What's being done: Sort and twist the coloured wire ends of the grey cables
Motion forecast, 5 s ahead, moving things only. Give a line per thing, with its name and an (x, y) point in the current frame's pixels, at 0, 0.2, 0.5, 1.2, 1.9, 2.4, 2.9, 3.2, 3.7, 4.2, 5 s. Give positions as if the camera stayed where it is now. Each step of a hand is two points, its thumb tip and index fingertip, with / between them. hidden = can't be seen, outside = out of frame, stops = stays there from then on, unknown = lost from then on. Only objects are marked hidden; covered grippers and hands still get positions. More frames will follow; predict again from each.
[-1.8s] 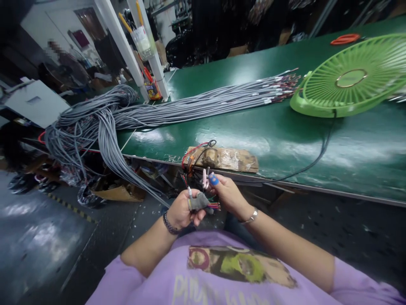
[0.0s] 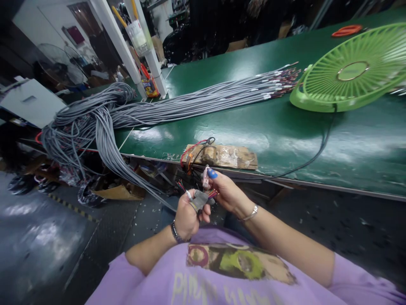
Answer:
grey cables with coloured wire ends: (202, 197) (201, 197) (202, 196) (201, 196) (200, 200) (200, 195) (201, 201) (201, 209) (200, 203) (200, 202) (195, 197)
left hand: (206, 192)/(203, 200) (206, 191)/(203, 199) (209, 191)/(204, 200) (205, 191)/(200, 199) (203, 196)/(200, 204) (205, 189)/(203, 198) (205, 195)/(202, 204) (219, 211)/(210, 213) (211, 200)/(207, 207) (209, 199)/(207, 210) (200, 192)/(199, 201)
right hand: (208, 170)/(206, 179) (209, 169)/(203, 177) (208, 169)/(202, 176) (210, 169)/(202, 177) (208, 169)/(202, 176) (207, 168)/(202, 176) (213, 172)/(202, 186) (200, 204)/(209, 206) (210, 198)/(209, 199) (200, 196)/(208, 198) (204, 197)/(210, 200)

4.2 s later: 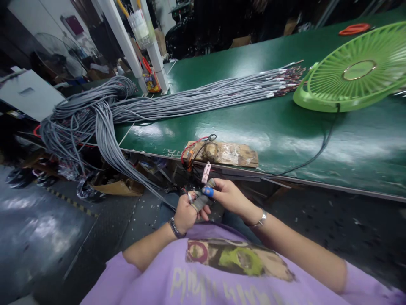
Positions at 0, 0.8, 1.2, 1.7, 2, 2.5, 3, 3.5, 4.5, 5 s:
left hand: (208, 195)/(206, 206) (199, 188)/(198, 197) (205, 193)/(202, 199) (206, 189)/(203, 194) (208, 190)/(205, 195) (207, 194)/(204, 200) (208, 187)/(204, 195) (206, 192)/(203, 199) (206, 187)/(202, 194) (203, 193)/(200, 197)
right hand: (200, 192)/(208, 194) (203, 193)/(209, 197) (214, 172)/(207, 184) (213, 165)/(206, 178) (208, 163)/(203, 173) (211, 166)/(201, 175) (207, 165)/(200, 172) (210, 163)/(201, 175) unknown

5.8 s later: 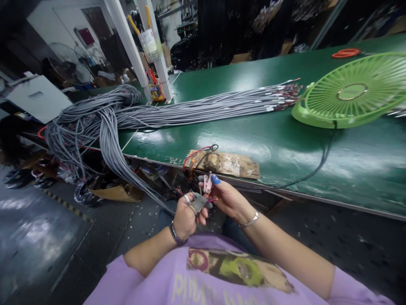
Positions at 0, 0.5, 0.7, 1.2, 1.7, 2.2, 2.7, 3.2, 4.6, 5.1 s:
grey cables with coloured wire ends: (200, 200) (201, 210) (201, 210) (200, 200) (203, 201) (198, 203) (195, 203) (192, 201) (200, 200) (199, 200)
left hand: (206, 195)/(203, 203) (214, 209)/(207, 217) (214, 210)/(207, 217) (206, 197)/(203, 204) (212, 197)/(207, 205) (206, 200)/(202, 211) (201, 200)/(198, 208) (197, 196)/(195, 204) (208, 200)/(204, 206) (205, 197)/(203, 204)
right hand: (211, 175)/(202, 181) (208, 204)/(211, 206) (205, 204)/(209, 206) (213, 174)/(205, 186) (212, 175)/(204, 184) (207, 204)/(209, 205) (201, 198)/(205, 203) (204, 200)/(210, 205) (212, 172)/(202, 183) (212, 176)/(202, 185)

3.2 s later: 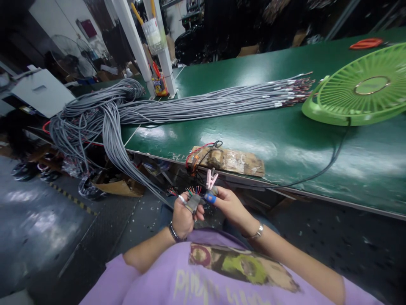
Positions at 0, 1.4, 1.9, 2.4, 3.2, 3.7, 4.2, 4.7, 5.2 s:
grey cables with coloured wire ends: (193, 197) (202, 196) (201, 196) (202, 196) (201, 195) (202, 197) (199, 200) (202, 205) (199, 197)
left hand: (199, 192)/(196, 200) (210, 196)/(206, 203) (207, 193)/(204, 200) (210, 192)/(205, 200) (208, 192)/(204, 199) (211, 192)/(207, 200) (203, 197)/(202, 204) (213, 204)/(208, 210) (205, 195)/(204, 200)
right hand: (205, 197)/(211, 201) (214, 169)/(204, 179) (215, 172)/(204, 181) (214, 171)/(204, 177) (214, 173)/(209, 178) (214, 173)/(208, 177) (216, 183)/(208, 191) (204, 200)/(208, 201) (214, 176)/(207, 185)

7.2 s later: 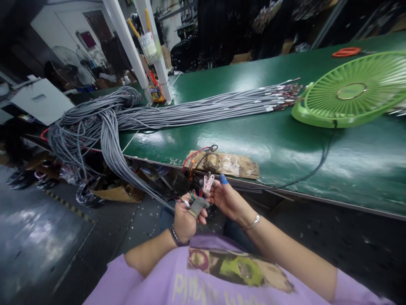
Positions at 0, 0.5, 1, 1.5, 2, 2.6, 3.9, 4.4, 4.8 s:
grey cables with coloured wire ends: (197, 200) (199, 199) (197, 201) (198, 201) (199, 202) (188, 202) (225, 221) (223, 219) (220, 224)
left hand: (201, 198)/(201, 203) (205, 196)/(205, 204) (202, 199)/(202, 204) (204, 199)/(203, 202) (203, 202)/(203, 205) (193, 199)/(193, 205) (218, 231)/(220, 235) (224, 227)/(225, 226) (223, 228)/(218, 233)
right hand: (213, 174)/(205, 186) (210, 175)/(203, 181) (211, 171)/(201, 182) (214, 175)/(203, 185) (208, 173)/(202, 178) (215, 177)/(211, 186) (235, 220)/(230, 214) (231, 218)/(230, 217) (221, 221)/(225, 223)

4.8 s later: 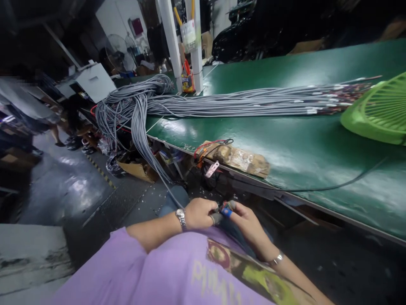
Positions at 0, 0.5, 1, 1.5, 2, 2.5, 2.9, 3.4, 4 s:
grey cables with coloured wire ends: (218, 212) (200, 199) (199, 197) (205, 197) (201, 191) (201, 193) (202, 194) (204, 195) (205, 206)
left hand: (220, 217)/(214, 219) (206, 203)/(202, 207) (207, 200)/(203, 206) (214, 197)/(207, 210) (207, 191)/(203, 198) (209, 197)/(201, 203) (208, 196)/(201, 204) (209, 195)/(200, 203) (212, 209)/(200, 213)
right hand: (219, 208)/(222, 211) (204, 199)/(205, 205) (202, 195)/(206, 202) (207, 191)/(209, 195) (207, 193)/(211, 199) (203, 189)/(206, 193) (205, 188)/(209, 195) (213, 186)/(215, 193) (205, 189)/(211, 195)

